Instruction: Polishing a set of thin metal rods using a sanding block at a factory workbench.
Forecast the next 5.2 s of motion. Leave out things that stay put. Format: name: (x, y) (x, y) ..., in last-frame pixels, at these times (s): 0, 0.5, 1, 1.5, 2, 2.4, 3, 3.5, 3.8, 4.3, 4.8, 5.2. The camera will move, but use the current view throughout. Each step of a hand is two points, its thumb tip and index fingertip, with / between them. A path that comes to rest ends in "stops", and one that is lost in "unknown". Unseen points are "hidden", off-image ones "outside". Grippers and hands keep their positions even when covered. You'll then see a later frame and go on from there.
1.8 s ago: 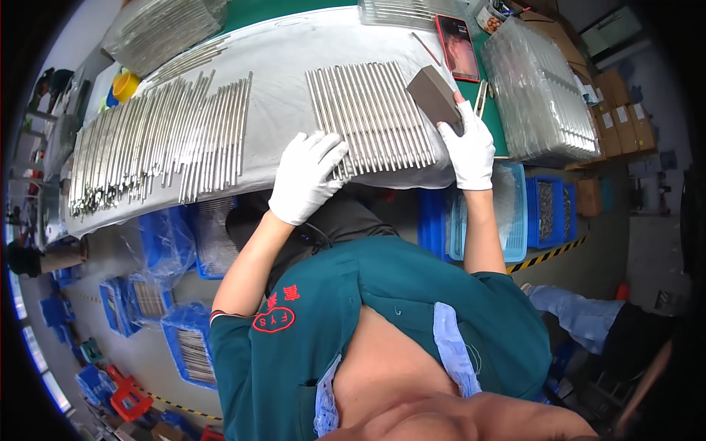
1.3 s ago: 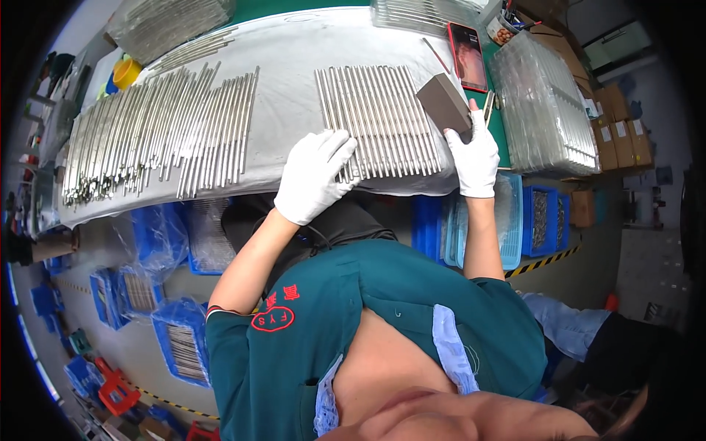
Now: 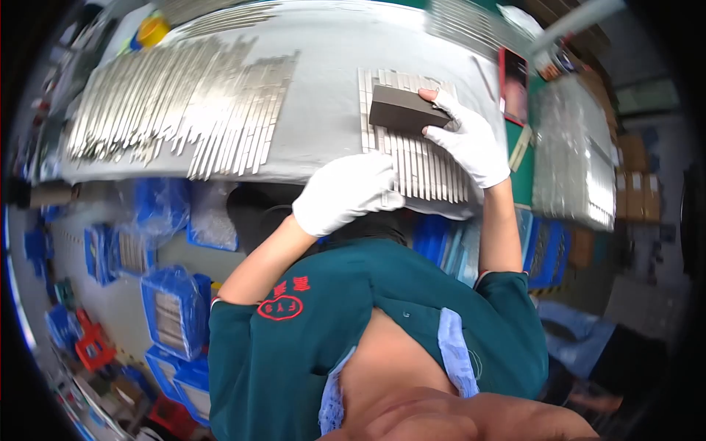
dark gray sanding block: (406, 110) (399, 106) (442, 109) (385, 107) (412, 111) (511, 132) (508, 133) (520, 118) (512, 115) (511, 112) (503, 130) (496, 140)
batch of thin metal rods: (414, 141) (418, 149) (418, 139) (415, 140) (415, 140) (414, 136) (414, 137) (424, 135) (427, 125) (426, 126) (413, 132) (413, 137)
left hand: (389, 206)/(388, 184) (402, 197)/(406, 179) (405, 206)/(397, 180) (406, 203)/(396, 184) (403, 206)/(394, 184) (390, 209)/(390, 174) (392, 205)/(388, 149) (413, 193)/(405, 140) (420, 182)/(410, 131) (421, 178)/(410, 132) (394, 197)/(389, 149) (387, 221)/(395, 166)
right hand: (429, 132)/(421, 96) (426, 119)/(414, 86) (454, 129)/(452, 93) (417, 121)/(402, 87) (432, 128)/(423, 93) (501, 152)/(537, 142) (499, 155)/(535, 147) (515, 134)/(548, 128) (508, 127)/(541, 117) (507, 126)/(539, 115) (497, 149)/(528, 137) (487, 162)/(523, 150)

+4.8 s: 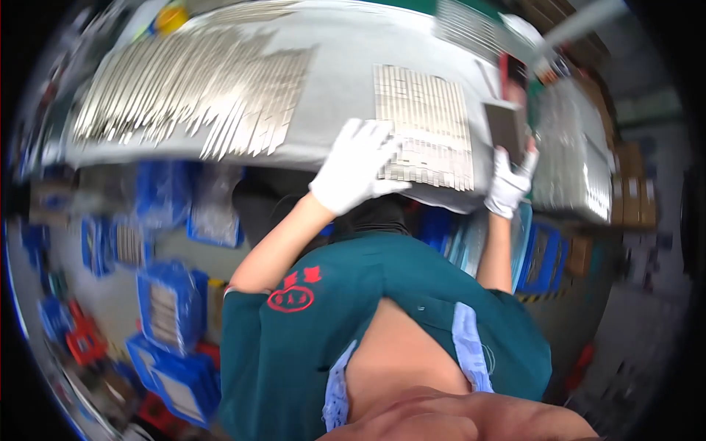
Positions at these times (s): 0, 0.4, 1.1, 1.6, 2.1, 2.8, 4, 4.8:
dark gray sanding block: (505, 130) (499, 138) (500, 140) (500, 140) (457, 117) (379, 99) (431, 95) (455, 100)
left hand: (404, 187)/(401, 140) (397, 210)/(405, 157) (372, 212)/(382, 155) (388, 202)/(401, 153) (371, 184)/(388, 148) (382, 185)/(385, 152) (387, 184)/(381, 153) (384, 183)/(388, 150)
right hand: (499, 148)/(528, 137) (490, 159)/(524, 148) (491, 159)/(525, 147) (490, 159)/(525, 148) (462, 143)/(493, 107) (401, 113)/(383, 81) (445, 112)/(433, 75) (468, 121)/(480, 87)

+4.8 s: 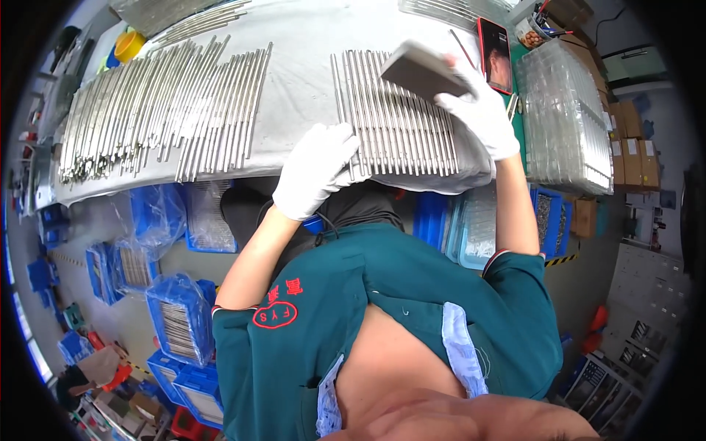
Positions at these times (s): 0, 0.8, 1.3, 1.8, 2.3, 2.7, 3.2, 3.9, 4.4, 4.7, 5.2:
dark gray sanding block: (422, 74) (477, 106) (472, 106) (475, 106) (474, 106) (466, 104) (467, 104) (469, 105) (463, 101) stops
batch of thin metal rods: (394, 115) (393, 115) (392, 115) (392, 115) (392, 116) (395, 114) (378, 112) stops
left hand: (360, 176)/(357, 141) (362, 188)/(361, 142) (377, 207)/(383, 149) (356, 207)/(351, 147) (365, 206)/(368, 152) (395, 205)/(402, 142) (374, 209)/(378, 151) (390, 208)/(400, 148) (418, 206)/(434, 143) (411, 205)/(432, 150) (393, 206)/(406, 150)
right hand: (441, 94)/(449, 56) (470, 130)/(505, 110) (465, 130)/(500, 108) (467, 129)/(503, 108) (466, 128)/(503, 109) (463, 126)/(494, 102) unknown

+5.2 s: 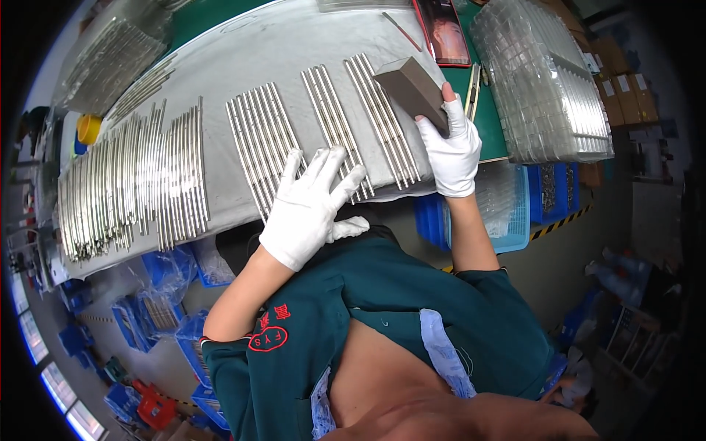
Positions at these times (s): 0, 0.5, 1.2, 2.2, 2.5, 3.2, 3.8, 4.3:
dark gray sanding block: (414, 93) (419, 92) (426, 92) (423, 88) (425, 89) (427, 91) (425, 90) (436, 94)
batch of thin metal rods: (327, 135) (326, 136) (309, 140) (321, 136) (329, 134) stops
left hand: (362, 226)/(360, 166) (379, 223)/(382, 157) (391, 220)/(394, 153) (291, 129)/(267, 118) (335, 175)/(317, 137) (368, 218)/(359, 153) (376, 219)/(368, 151) (417, 187)/(422, 147)
right hand: (417, 119)/(442, 82) (418, 119)/(448, 84) (424, 116)/(460, 85) (424, 113)/(458, 79) (425, 113)/(460, 82) (426, 114)/(460, 83) (425, 116)/(459, 84) (430, 119)/(473, 92)

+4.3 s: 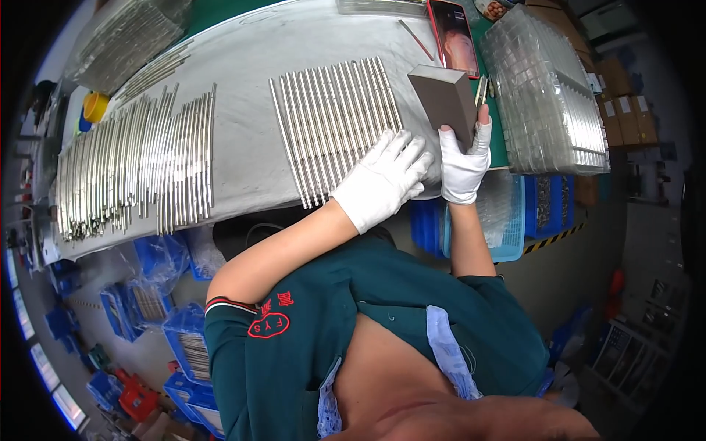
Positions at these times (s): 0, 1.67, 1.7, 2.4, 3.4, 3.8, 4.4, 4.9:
dark gray sanding block: (445, 103) (441, 100) (441, 100) (443, 99) (442, 99) (439, 100) (434, 100) (431, 99)
left hand: (420, 191)/(427, 152) (317, 175)/(288, 121) (318, 176)/(290, 121) (304, 182)/(275, 130) (308, 182)/(277, 127) (337, 178)/(315, 120) (351, 179)/(335, 119) (365, 180)/(353, 118)
right hand: (437, 126)/(480, 103) (436, 123)/(476, 96) (436, 123)/(476, 96) (438, 123)/(476, 96) (438, 121)/(477, 94) (436, 121)/(474, 94) (433, 123)/(469, 95) (428, 125)/(466, 96)

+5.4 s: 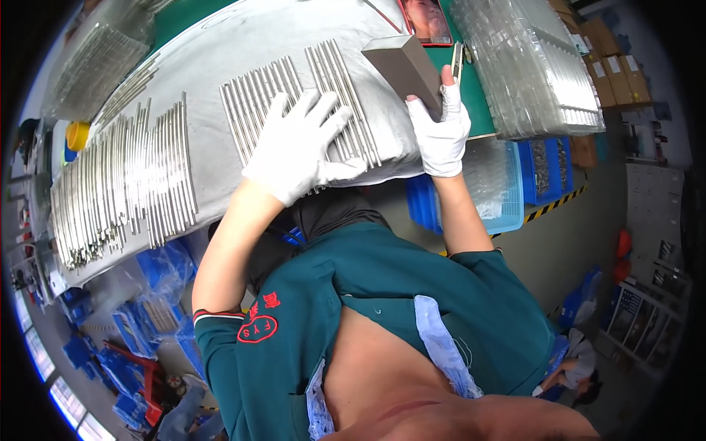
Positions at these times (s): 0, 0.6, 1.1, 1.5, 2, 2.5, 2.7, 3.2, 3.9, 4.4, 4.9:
dark gray sanding block: (405, 73) (429, 83) (422, 82) (420, 81) (422, 79) (423, 76) (424, 76) (425, 76) (432, 71) stops
batch of thin metal rods: (300, 119) (296, 128) (307, 126) (300, 127) (314, 121) (318, 118) (318, 118) (327, 117) (315, 120) (327, 117) (313, 120)
left hand: (357, 163)/(344, 105) (334, 109)/(339, 73) (371, 102)/(372, 74) (339, 108)/(344, 74) (308, 89)/(307, 51) (325, 73)/(322, 36) (280, 82)/(275, 49) (330, 71)/(324, 37) (291, 110)/(299, 91) (353, 86)/(350, 51) (285, 114)/(287, 78)
right hand: (406, 98)/(442, 64) (418, 109)/(476, 88) (416, 109)/(472, 85) (418, 107)/(469, 81) (418, 105)/(469, 79) (418, 104)/(467, 77) (418, 104)/(467, 77) (418, 103)/(467, 77) (425, 101)/(473, 73) stops

